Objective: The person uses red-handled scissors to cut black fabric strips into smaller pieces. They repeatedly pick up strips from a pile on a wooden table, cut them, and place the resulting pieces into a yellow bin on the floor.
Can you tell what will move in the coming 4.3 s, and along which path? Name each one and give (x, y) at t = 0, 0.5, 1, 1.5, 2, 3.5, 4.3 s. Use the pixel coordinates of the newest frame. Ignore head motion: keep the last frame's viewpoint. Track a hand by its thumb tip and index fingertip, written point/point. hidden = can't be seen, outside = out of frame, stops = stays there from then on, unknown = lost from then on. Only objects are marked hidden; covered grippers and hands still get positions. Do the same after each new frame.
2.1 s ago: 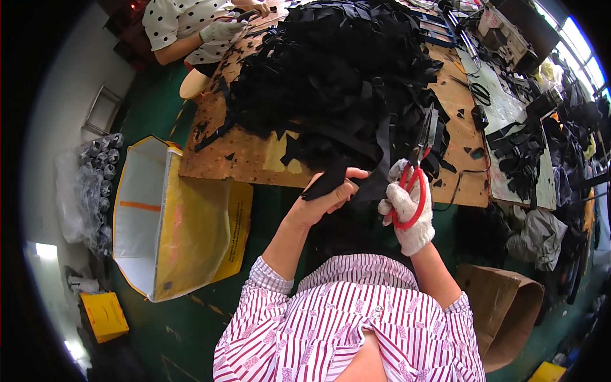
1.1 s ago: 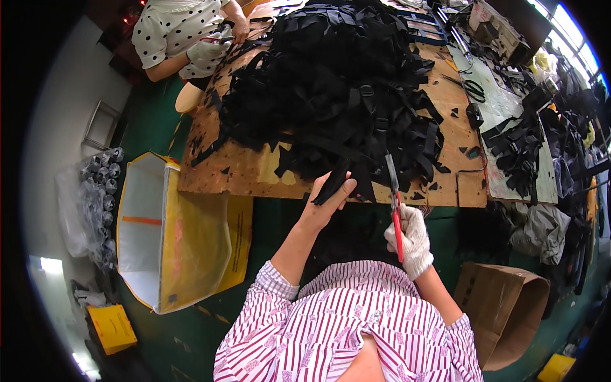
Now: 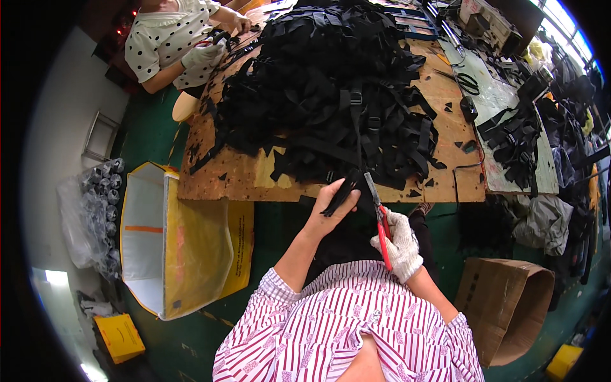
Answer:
red-handled scissors: (380, 213) (377, 213) (411, 198) (407, 199) (403, 204) (377, 174) (360, 168)
bunch of black fabric strips: (342, 195) (343, 202) (322, 200) (197, 207) (281, 160) (270, 193) (322, 208)
left hand: (361, 191)/(356, 195) (357, 201)/(351, 205) (330, 190)/(332, 189) (222, 193)/(214, 184) (297, 157)/(298, 161) (293, 191)/(293, 184) (328, 203)/(324, 191)
right hand: (370, 241)/(387, 218) (370, 239)/(386, 219) (401, 216)/(407, 206) (399, 217)/(402, 211) (395, 227)/(398, 217) (360, 200)/(371, 184) (349, 195)/(360, 167)

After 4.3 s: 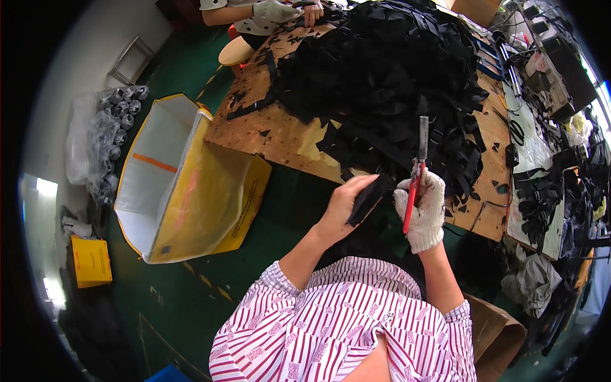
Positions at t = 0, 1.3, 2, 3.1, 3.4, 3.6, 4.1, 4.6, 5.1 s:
red-handled scissors: (417, 174) (397, 218) (396, 216) (427, 210) (424, 213) (425, 214) (418, 217) stops
bunch of black fabric strips: (368, 199) (358, 193) (364, 200) (349, 206) (319, 187) (242, 165) (323, 165) (337, 160) (341, 164)
left hand: (376, 196)/(376, 183) (379, 190)/(377, 196) (381, 196)/(375, 201) (368, 204)/(365, 207) (341, 187)/(334, 177) (268, 148)/(270, 150) (316, 156)/(324, 145) (330, 153)/(344, 143) (333, 161)/(344, 152)
right hand: (397, 195)/(417, 173) (383, 245)/(404, 225) (383, 245)/(403, 225) (413, 227)/(419, 218) (412, 228)/(416, 221) (413, 227)/(416, 223) (408, 230)/(412, 225) stops

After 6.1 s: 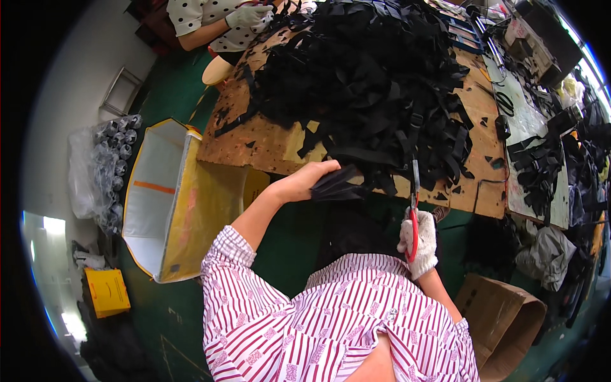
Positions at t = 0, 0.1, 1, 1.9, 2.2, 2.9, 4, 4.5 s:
red-handled scissors: (413, 208) (414, 208) (392, 216) (391, 215) (394, 215) (392, 216) (408, 210) (418, 212)
bunch of black fabric strips: (335, 185) (326, 183) (321, 178) (346, 187) (351, 189) (351, 192) (356, 201) (318, 160)
left hand: (328, 185)/(336, 175) (332, 183)/(340, 170) (342, 177)/(339, 170) (368, 186)/(366, 187) (372, 188)/(369, 190) (373, 193)/(367, 193) (369, 204)/(367, 189) (328, 149)/(328, 146)
right hand: (404, 222)/(409, 216) (405, 222)/(410, 216) (382, 244)/(398, 222) (382, 241)/(402, 213) (381, 242)/(400, 220) (381, 241)/(397, 223) (397, 228)/(407, 218) (409, 227)/(415, 219)

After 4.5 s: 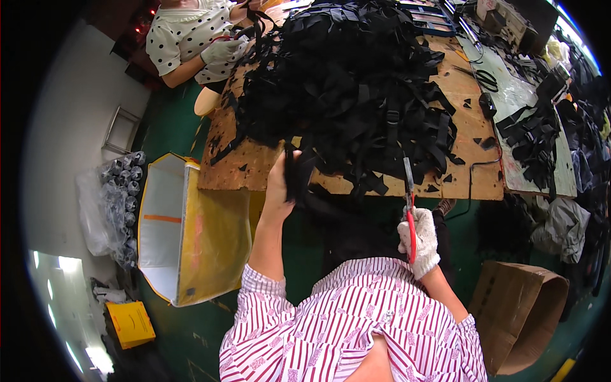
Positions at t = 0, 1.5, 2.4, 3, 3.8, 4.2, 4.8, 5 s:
red-handled scissors: (410, 208) (408, 207) (414, 207) (395, 214) (387, 217) stops
bunch of black fabric strips: (298, 175) (323, 136) (261, 126) (279, 178) (336, 191) (341, 189) (349, 202) (349, 204)
left hand: (306, 162)/(306, 159) (340, 133)/(342, 129) (279, 105)/(282, 103) (296, 168)/(300, 172) (358, 195)/(356, 193) (362, 193)/(359, 196) (368, 203)/(363, 212) (369, 208)/(363, 205)
right hand: (401, 225)/(408, 216) (398, 224)/(407, 217) (403, 223)/(411, 214) (387, 238)/(399, 223) (381, 243)/(398, 216) (382, 245)/(398, 224) stops

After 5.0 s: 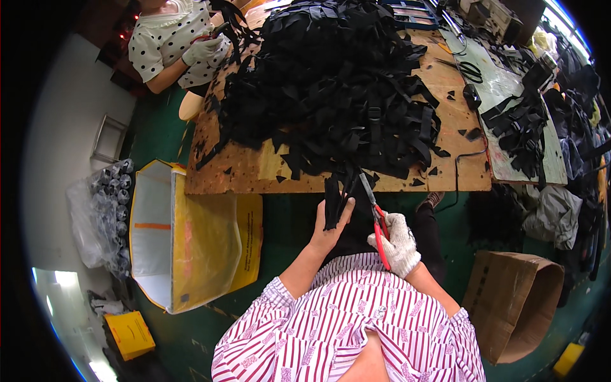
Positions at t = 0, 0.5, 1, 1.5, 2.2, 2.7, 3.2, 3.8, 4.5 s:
red-handled scissors: (376, 212) (378, 212) (401, 202) (402, 203) (399, 204) (397, 205) (397, 205) (392, 209) (372, 184)
bunch of black fabric strips: (334, 202) (341, 206) (285, 203) (303, 139) (262, 151) (278, 152) (279, 154) (243, 180) (303, 215)
left hand: (354, 204)/(349, 203) (355, 209)/(349, 200) (298, 201)/(297, 193) (295, 150)/(294, 131) (282, 153)/(284, 153) (282, 159)/(283, 150) (295, 160)/(293, 157) (260, 166)/(261, 160) (319, 207)/(327, 201)
right hand: (369, 240)/(385, 221) (373, 235)/(383, 218) (395, 218)/(397, 210) (392, 221)/(399, 212) (388, 223)/(396, 213) (386, 225)/(394, 215) (385, 227)/(395, 215) (382, 230)/(392, 217) (365, 200)/(367, 196)

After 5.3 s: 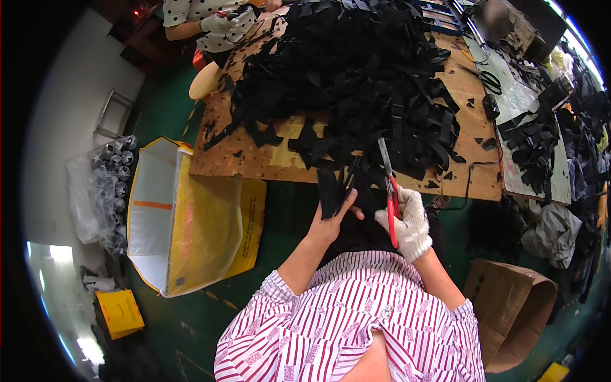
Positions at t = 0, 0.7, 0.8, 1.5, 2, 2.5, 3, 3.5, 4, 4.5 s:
red-handled scissors: (390, 186) (382, 216) (383, 215) (381, 216) (383, 214) (382, 216) (381, 218) (399, 212) (401, 213) (405, 212)
bunch of black fabric strips: (332, 192) (335, 192) (336, 191) (341, 199) (342, 202) (337, 201) (335, 201) (329, 193) (235, 189) (323, 140)
left hand: (359, 193)/(357, 189) (357, 193)/(356, 190) (359, 195)/(357, 191) (356, 200)/(355, 196) (349, 203)/(351, 193) (355, 211)/(346, 190) (353, 208)/(346, 190) (354, 202)/(354, 188) (266, 174)/(264, 171) (315, 145)/(312, 131)
right hand: (377, 217)/(395, 195) (377, 247)/(396, 220) (377, 246)/(396, 220) (376, 244)/(393, 225) (376, 242)/(391, 226) (376, 245)/(393, 218) (375, 248)/(392, 220) (388, 234)/(398, 222) (391, 233)/(401, 222) (397, 233)/(403, 223)

